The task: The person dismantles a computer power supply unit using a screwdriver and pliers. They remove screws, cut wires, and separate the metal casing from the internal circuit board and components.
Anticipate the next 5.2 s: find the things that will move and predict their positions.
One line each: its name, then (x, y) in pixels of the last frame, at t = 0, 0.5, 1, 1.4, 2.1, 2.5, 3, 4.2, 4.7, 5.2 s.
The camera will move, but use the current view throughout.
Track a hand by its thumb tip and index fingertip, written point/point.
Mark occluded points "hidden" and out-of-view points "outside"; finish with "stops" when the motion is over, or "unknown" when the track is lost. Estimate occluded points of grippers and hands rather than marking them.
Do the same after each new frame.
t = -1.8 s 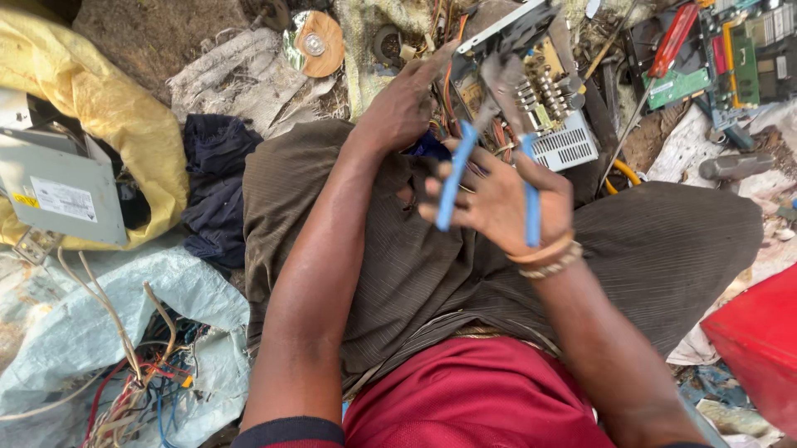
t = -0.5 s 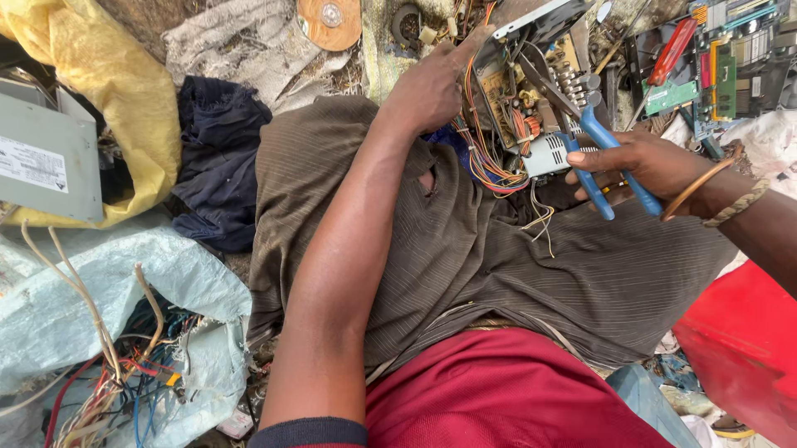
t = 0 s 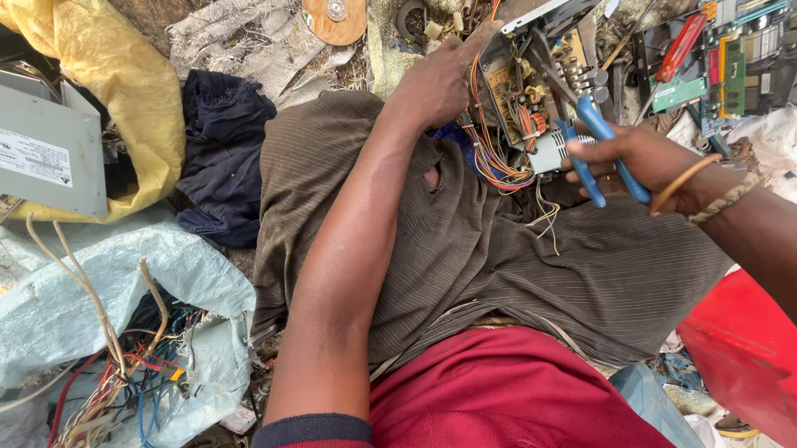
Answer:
blue-handled snips: (578, 112) (562, 117) (595, 125) (627, 79) (586, 95) (635, 81) (606, 95) (589, 126) (575, 129) (602, 111)
left hand: (464, 90)/(488, 21) (464, 91)/(487, 24) (452, 88)/(479, 27) (466, 88)/(482, 32) (468, 86)/(488, 24) (527, 97)/(517, 90) (525, 94)/(505, 87) (492, 81)/(491, 79) (490, 84)/(494, 86) (502, 91)/(499, 81)
right hand: (575, 147)/(568, 145) (549, 146)/(550, 160) (594, 183)/(650, 137) (650, 132)/(703, 67) (630, 145)/(648, 71) (675, 138)/(717, 60) (628, 153)/(675, 81) (602, 153)/(594, 155) (588, 147)/(562, 165) (623, 169)/(669, 107)

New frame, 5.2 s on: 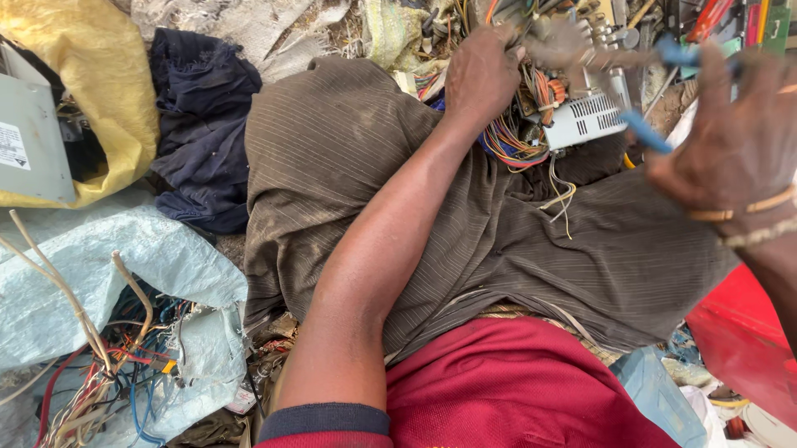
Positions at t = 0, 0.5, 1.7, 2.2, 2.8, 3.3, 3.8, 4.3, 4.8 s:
blue-handled snips: (629, 77) (635, 51) (622, 62) (628, 49) (646, 49) (656, 54) (642, 43) (640, 31) (639, 36)
left hand: (515, 53)/(512, 42) (520, 43)/(527, 29) (517, 38)/(527, 23) (516, 38)/(526, 31) (526, 38)/(535, 23) (515, 26)/(503, 5) (522, 32)/(510, 5) (513, 42)/(509, 16) (503, 33)/(495, 22)
right hand: (647, 144)/(709, 73) (647, 108)/(714, 34) (636, 112)/(690, 73) (646, 92)/(692, 28) (688, 98)/(717, 31) (694, 103)/(742, 34) (654, 100)/(689, 32) (641, 88)/(671, 20) (650, 82)/(683, 11)

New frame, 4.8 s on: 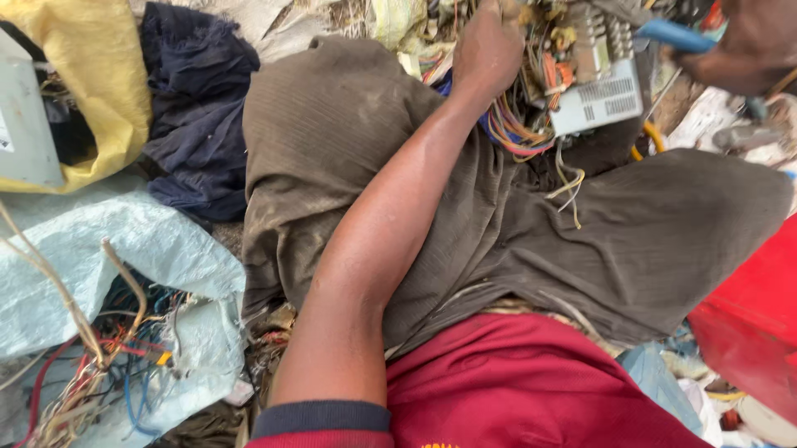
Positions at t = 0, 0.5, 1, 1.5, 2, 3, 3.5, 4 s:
blue-handled snips: (654, 22) (626, 16) (699, 58) (688, 80) (695, 84) (679, 93) stops
metal power supply casing: (583, 72) (589, 63) (586, 57) (575, 54) (591, 43) (567, 84) (584, 69) (624, 32)
circuit board with coloured wires: (573, 42) (572, 36) (573, 29) (573, 13) outside (499, 35) (509, 19) (532, 4)
left hand: (511, 18)/(503, 7) (505, 24)/(502, 5) (525, 37)/outside (564, 75)/outside (566, 69)/(584, 12) (541, 65)/(487, 49) (523, 52)/(488, 26) (528, 1)/(473, 10)
right hand: (662, 71)/outside (665, 68)/outside (658, 116)/(736, 64) (634, 88)/(661, 72) (659, 72)/(666, 60) (651, 77)/(707, 57) (558, 119)/(562, 103) (637, 56)/(658, 42)

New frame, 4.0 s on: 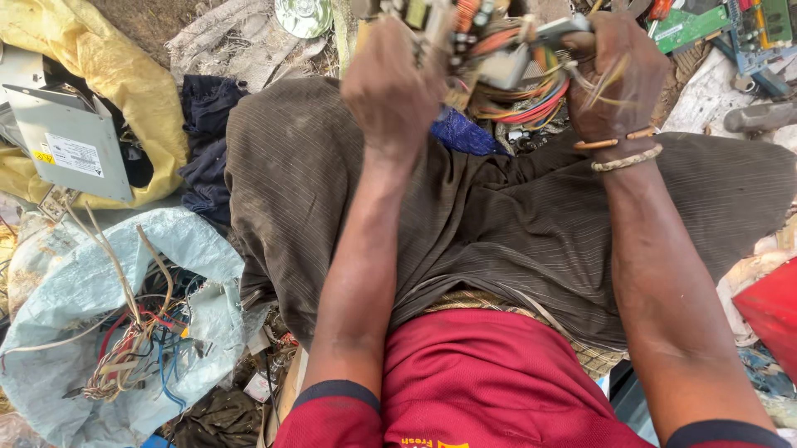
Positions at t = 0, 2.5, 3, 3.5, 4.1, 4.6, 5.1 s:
yellow-handled pliers: (628, 130) (628, 130) (628, 130) (614, 141) outside (775, 126) (762, 62)
metal power supply casing: (542, 37) hidden (538, 27) (543, 32) (556, 32) (573, 57) (575, 75)
circuit board with coloured wires: (451, 31) hidden outside outside outside outside (579, 18)
red-handled screwdriver: (655, 12) (660, 58) (683, 29) outside stops
right hand: (570, 56)/(584, 40) (631, 30)/(643, 27) (616, 66)/(630, 64) (604, 122)/(613, 109) outside outside (775, 105)/(766, 44)

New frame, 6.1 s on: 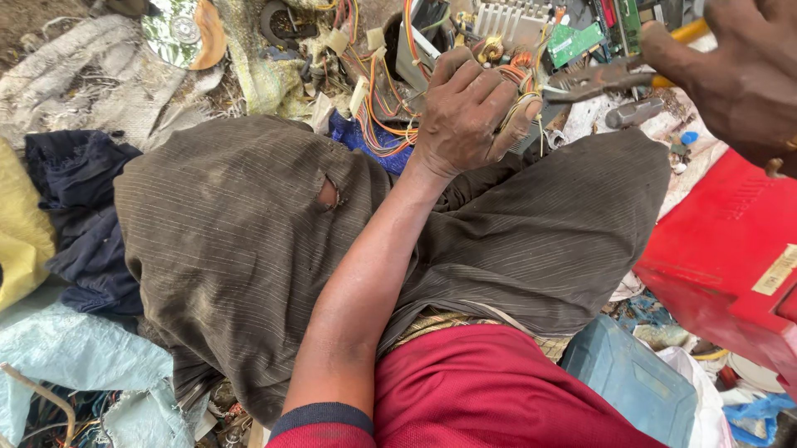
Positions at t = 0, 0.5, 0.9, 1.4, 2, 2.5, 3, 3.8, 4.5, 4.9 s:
yellow-handled pliers: (638, 72) (597, 102) (585, 150) (543, 143) (560, 99) stops
metal power supply casing: (479, 87) (476, 127) (475, 141) (456, 131) (426, 116) (415, 64) (439, 86) hidden hidden hidden
circuit board with coloured wires: (501, 47) (485, 57) (497, 65) (465, 64) (446, 22) outside (249, 36) (267, 44) (258, 30) outside
left hand: (539, 103)/(509, 93) (500, 79)/(487, 83) (511, 88)/(498, 86) (449, 79)/(436, 66) outside outside (307, 7)/(288, 39) (348, 53)/(317, 19) (325, 19)/(304, 12) (332, 12)/outside
right hand: (671, 73)/(650, 31) (620, 141)/(641, 87) (584, 187)/(599, 160) (558, 159)/(551, 147) (428, 149)/(451, 108) (462, 144)/(469, 127) (510, 158)/(500, 147) outside (422, 168)/(428, 161) (426, 159)/(429, 149)

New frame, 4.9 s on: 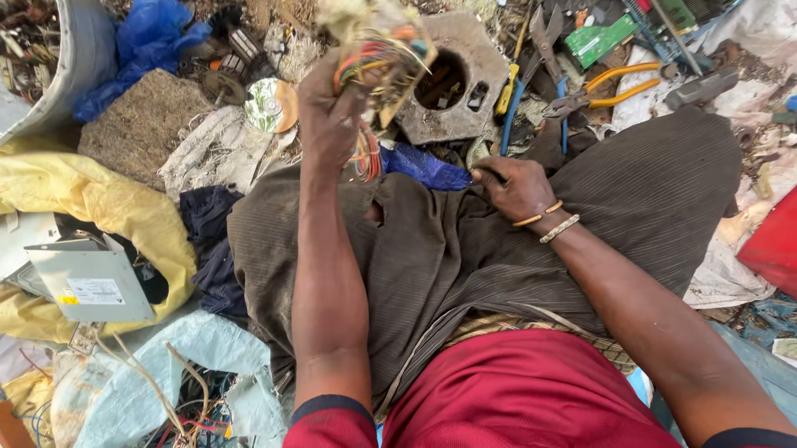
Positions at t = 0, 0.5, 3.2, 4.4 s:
circuit board with coloured wires: (374, 52) (377, 74) hidden (412, 71)
left hand: (367, 68)/(374, 53) (402, 109)/(419, 94) unknown
right hand: (474, 174)/(477, 164) (470, 171)/(478, 161) (665, 161)/(690, 138) (615, 136)/(601, 93)

